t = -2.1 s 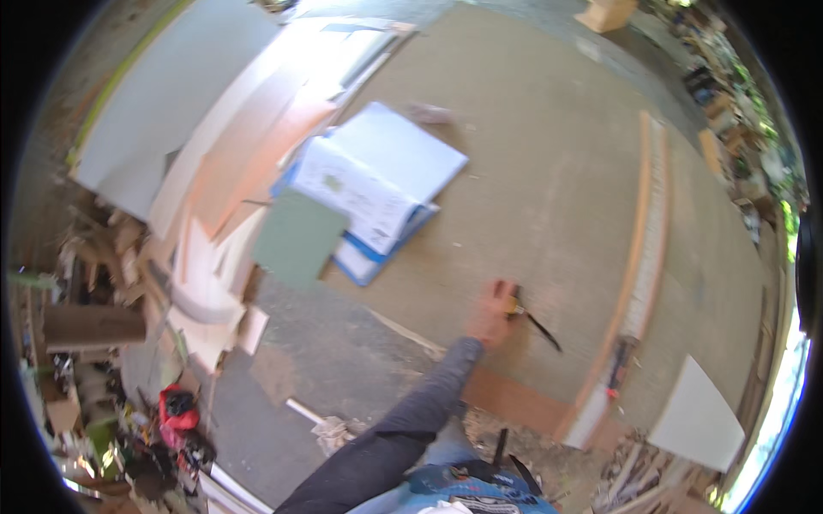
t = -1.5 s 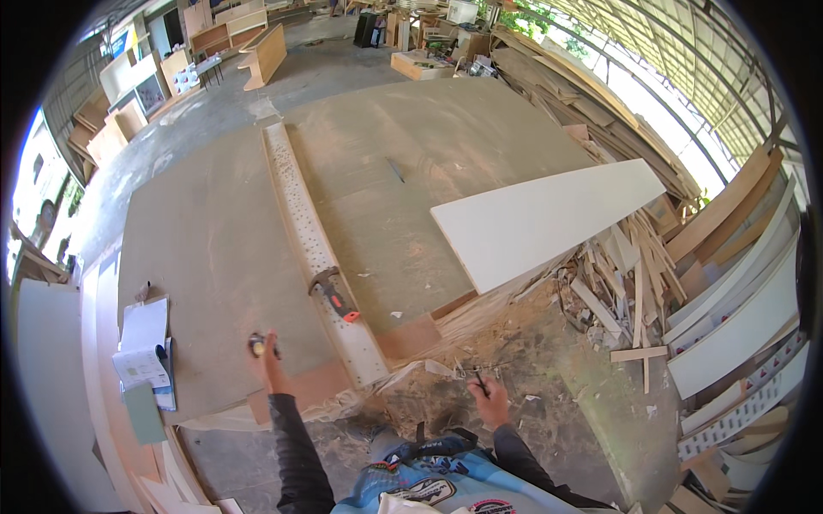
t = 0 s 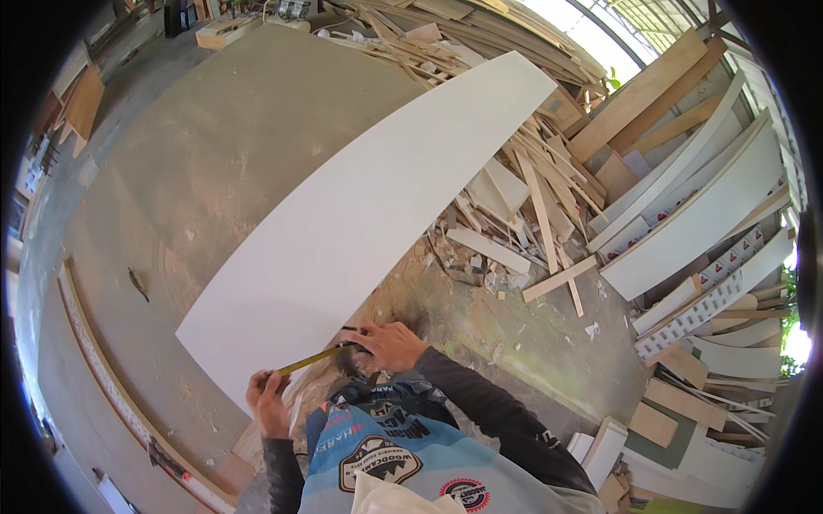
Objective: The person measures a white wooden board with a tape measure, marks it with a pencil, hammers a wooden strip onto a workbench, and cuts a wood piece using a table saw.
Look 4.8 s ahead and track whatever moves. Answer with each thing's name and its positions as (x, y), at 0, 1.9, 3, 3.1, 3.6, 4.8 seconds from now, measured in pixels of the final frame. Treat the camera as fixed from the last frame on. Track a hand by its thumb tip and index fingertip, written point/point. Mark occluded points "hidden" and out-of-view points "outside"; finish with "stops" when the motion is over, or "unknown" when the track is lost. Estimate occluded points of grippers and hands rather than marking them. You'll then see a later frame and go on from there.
black tape measure with yellow blade: (352, 343) (386, 161) (403, 182) (451, 176) (483, 159) (538, 166)
dark pencil: (352, 329) (380, 156) (403, 180) (454, 179) (481, 162) (533, 162)
long white board: (360, 212) (364, 133) (464, 160) stops
left hand: (272, 377)/(268, 372) (174, 185)/(175, 185) (335, 167)/(341, 173) (286, 164)/(291, 167) (266, 159)/(267, 161) (481, 166)/(484, 160)
right hand: (359, 357)/(350, 337) (385, 164)/(384, 156) (406, 188)/(407, 184) (453, 185)/(450, 177) (482, 166)/(481, 162) (531, 172)/(534, 173)

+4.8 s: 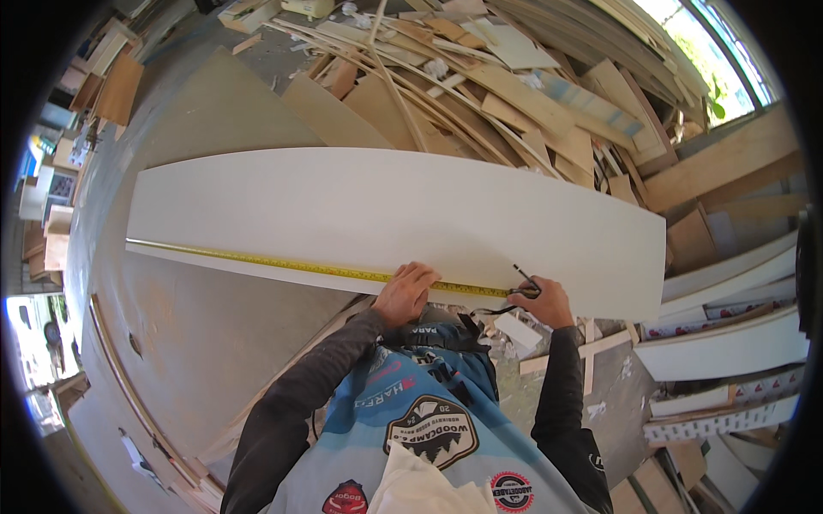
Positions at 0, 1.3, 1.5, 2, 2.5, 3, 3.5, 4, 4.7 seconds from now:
black tape measure with yellow blade: (525, 293) (566, 305) (577, 305) (567, 306) (567, 305) (567, 306) (569, 299) stops
dark pencil: (526, 276) (577, 285) (590, 286) (611, 341) (559, 339) (554, 333) (555, 326) stops
left hand: (422, 290)/(430, 279) (537, 299)/(538, 296) (548, 301)/(549, 297) (550, 303)/(548, 295) (544, 297)/(546, 292) (544, 300)/(545, 294) (546, 294)/(548, 287) stops
right hand: (510, 298)/(524, 291) (556, 308)/(574, 302) (567, 309)/(584, 302) (607, 326)/(606, 314) (545, 323)/(544, 320) (535, 320)/(541, 316) (537, 312)/(544, 306) stops

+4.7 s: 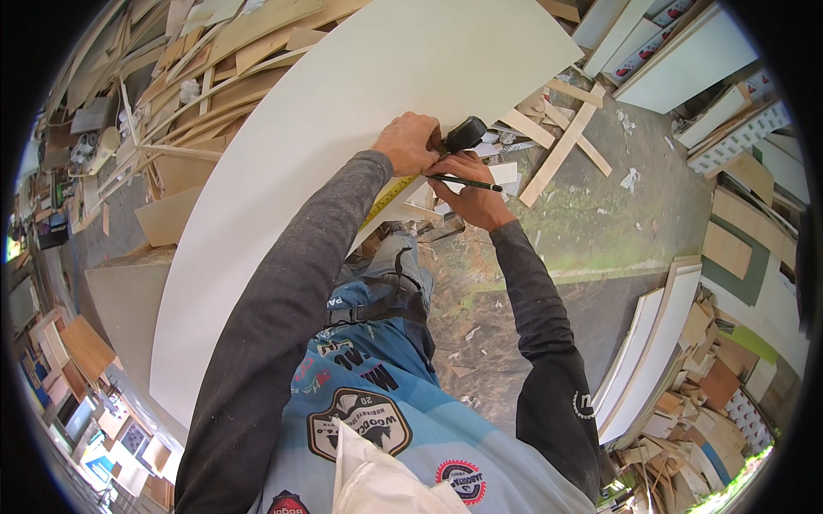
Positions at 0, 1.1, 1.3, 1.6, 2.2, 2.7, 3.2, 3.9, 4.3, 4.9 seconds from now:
black tape measure with yellow blade: (464, 134) (463, 133) (462, 133) (461, 133) (460, 134) (396, 183) (295, 274) (337, 267) (347, 236) (333, 260)
dark pencil: (465, 181) (464, 181) (463, 181) (463, 181) (497, 150) (398, 157) (310, 272) (364, 279) (382, 268) (384, 257)
left hand: (431, 155)/(432, 144) (429, 155)/(430, 145) (429, 154)/(429, 144) (429, 153)/(428, 144) (429, 154)/(428, 144) (356, 217)/(353, 228) (261, 309)/(263, 318) (299, 260)/(296, 251) (325, 207)/(327, 206) (341, 241)/(339, 236)
right hand: (434, 183)/(434, 174) (433, 183)/(433, 176) (433, 183)/(433, 175) (433, 183)/(433, 175) (481, 143)/(473, 118) (411, 195)/(397, 171) (307, 287)/(294, 264) (329, 287)/(342, 256) (333, 264)/(359, 236) (343, 260)/(346, 243)

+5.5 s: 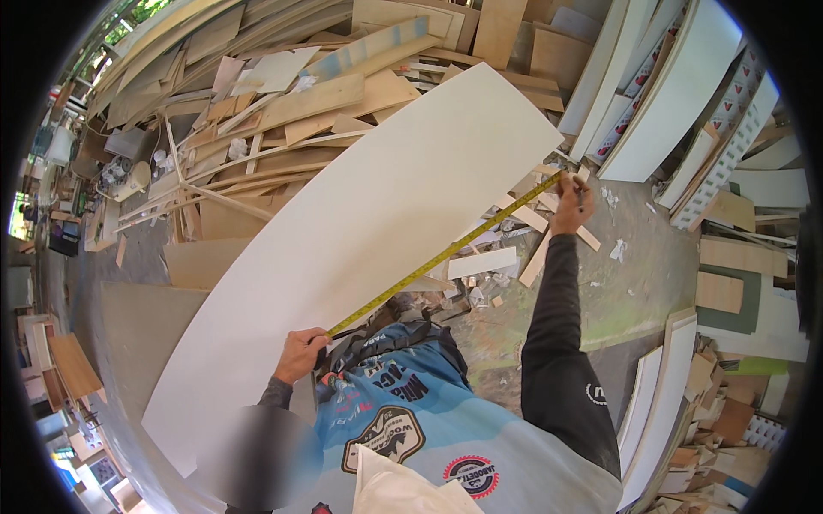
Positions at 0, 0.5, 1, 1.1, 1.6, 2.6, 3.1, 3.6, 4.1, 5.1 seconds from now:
black tape measure with yellow blade: (321, 342) (377, 310) (366, 319) stops
dark pencil: (577, 197) (509, 221) (512, 212) (514, 216) (517, 221) (524, 235) (534, 215) (518, 171) stops
left hand: (326, 337)/(329, 341) (382, 307)/(382, 312) (370, 317)/(368, 321) (371, 317)/(368, 323) (372, 319)/(369, 322) (366, 321)/(363, 328) stops
right hand: (564, 177)/(566, 179) (500, 202)/(504, 208) (501, 197)/(507, 200) (501, 198)/(509, 203) (504, 199)/(509, 206) (518, 210)/(521, 210) (523, 190)/(521, 184) (496, 166)/(497, 165) (496, 166)/(496, 164) (502, 163)/(502, 162)

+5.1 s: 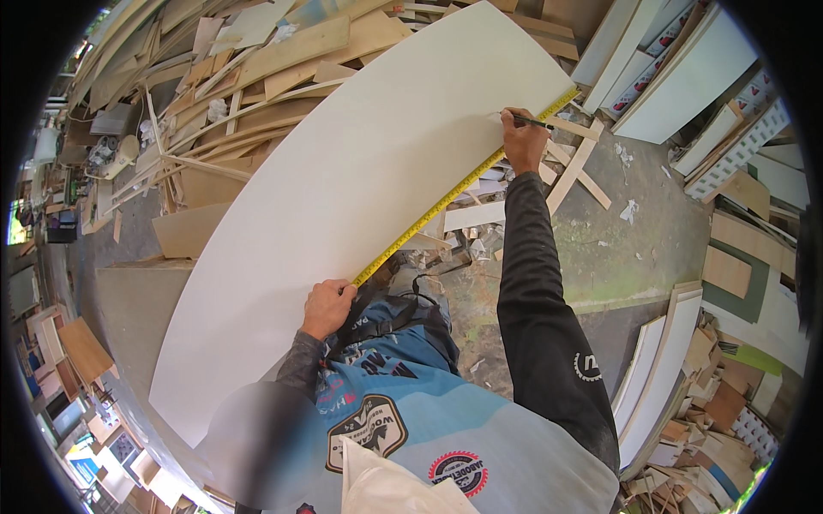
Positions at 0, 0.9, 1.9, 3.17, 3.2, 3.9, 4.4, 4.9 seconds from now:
black tape measure with yellow blade: (347, 289) (347, 288) (368, 329) outside outside outside outside outside
dark pencil: (530, 121) (532, 122) hidden (347, 494) (346, 500) hidden hidden hidden
claw hammer with red and black handle: hidden hidden outside outside outside outside (370, 508) outside
left hand: (352, 287)/(351, 294) (352, 287)/(351, 294) (365, 325)/(376, 321) outside outside outside outside outside
right hand: (506, 113)/(507, 112) (510, 112)/(512, 112) (487, 271)/(493, 280) (349, 500)/(350, 493) (350, 505)/(349, 498) outside/(327, 507) (374, 494)/(376, 492) outside

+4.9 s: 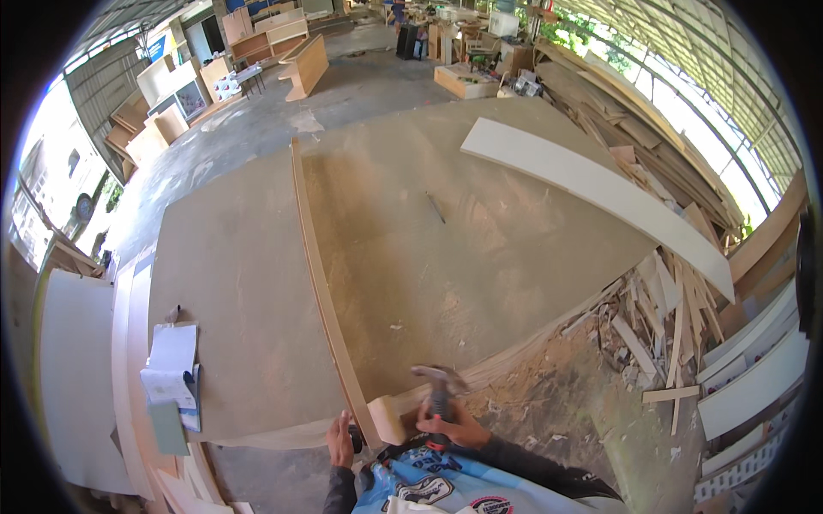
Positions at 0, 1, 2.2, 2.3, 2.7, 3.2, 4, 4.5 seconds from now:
black tape measure with yellow blade: (354, 438) (346, 452) hidden hidden hidden outside outside outside
claw hammer with red and black handle: (440, 398) (359, 339) (314, 352) (315, 337) (323, 351) (335, 311) (313, 311) (281, 318)
long plank with wooden edge strips: (328, 308) (320, 324) (297, 357) (292, 358) (290, 353) (288, 376) (282, 382) (269, 383)
left hand: (346, 416)/(350, 415) (350, 429)/(356, 421) (334, 493)/(338, 479) (331, 495)/(336, 484) (329, 495)/(335, 481) outside outside outside
right hand: (421, 422)/(425, 423) (362, 332)/(360, 346) (323, 347)/(321, 361) (319, 338)/(314, 347) (323, 350)/(316, 362) (346, 299)/(338, 313) (316, 302)/(310, 311) (287, 309)/(290, 319)

